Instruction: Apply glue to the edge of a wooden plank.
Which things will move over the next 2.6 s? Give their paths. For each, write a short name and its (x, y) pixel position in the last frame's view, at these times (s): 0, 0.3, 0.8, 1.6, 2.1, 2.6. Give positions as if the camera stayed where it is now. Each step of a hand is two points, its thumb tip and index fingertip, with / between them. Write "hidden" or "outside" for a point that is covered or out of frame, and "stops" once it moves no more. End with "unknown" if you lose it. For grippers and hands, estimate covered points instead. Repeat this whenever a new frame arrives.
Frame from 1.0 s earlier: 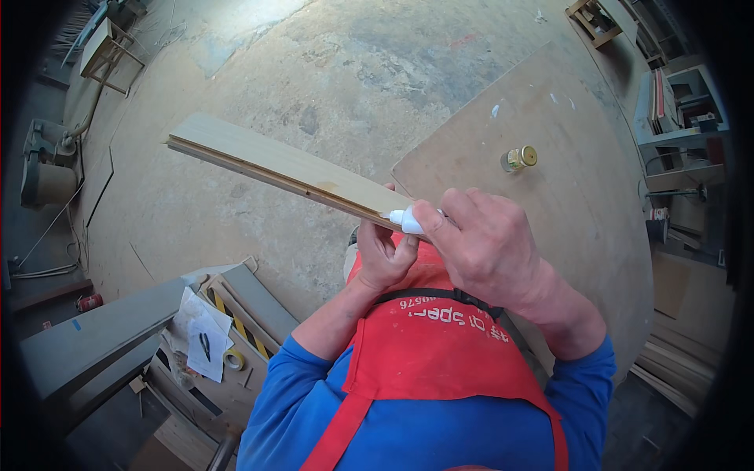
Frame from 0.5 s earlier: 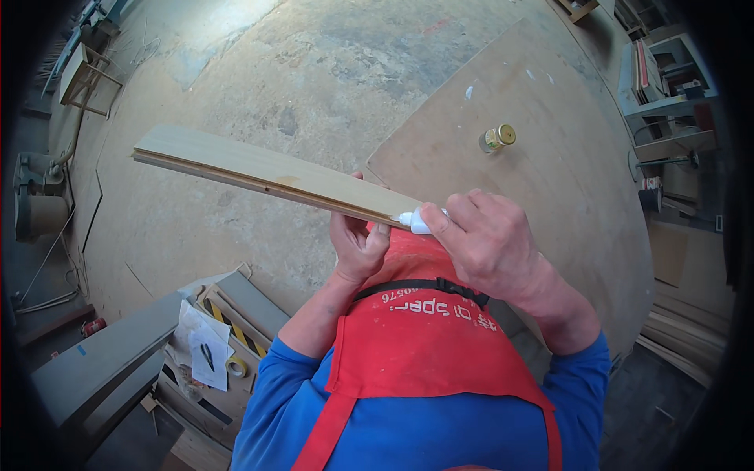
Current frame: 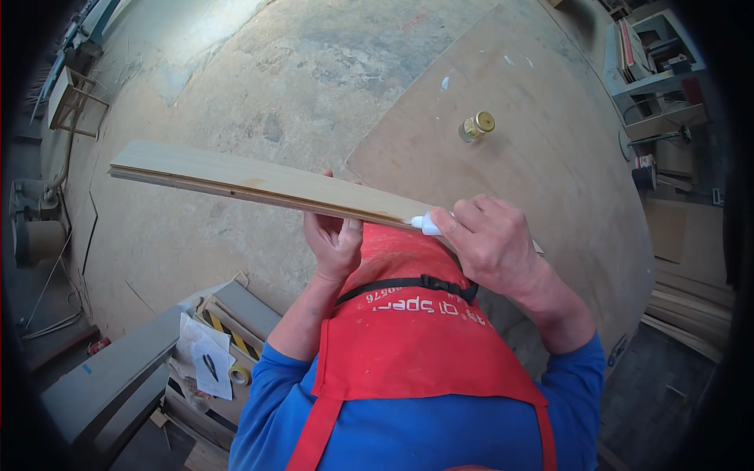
long grooved wooden plank: (324, 194) (336, 197) (359, 200) (400, 207) (429, 211) (408, 211)
small white glue bottle: (430, 224) (454, 230) (480, 238) (538, 263) (526, 281) (527, 279)
left hand: (357, 210)/(327, 175) (355, 208)/(322, 175) (352, 208)/(325, 172) (337, 200)/(323, 162) (315, 186)/(311, 141) (309, 197)/(307, 155)
right hand: (456, 232)/(449, 214) (473, 238)/(466, 221) (496, 248)/(491, 231) (530, 266)/(536, 261) (522, 280)/(526, 282) (522, 291)/(536, 293)

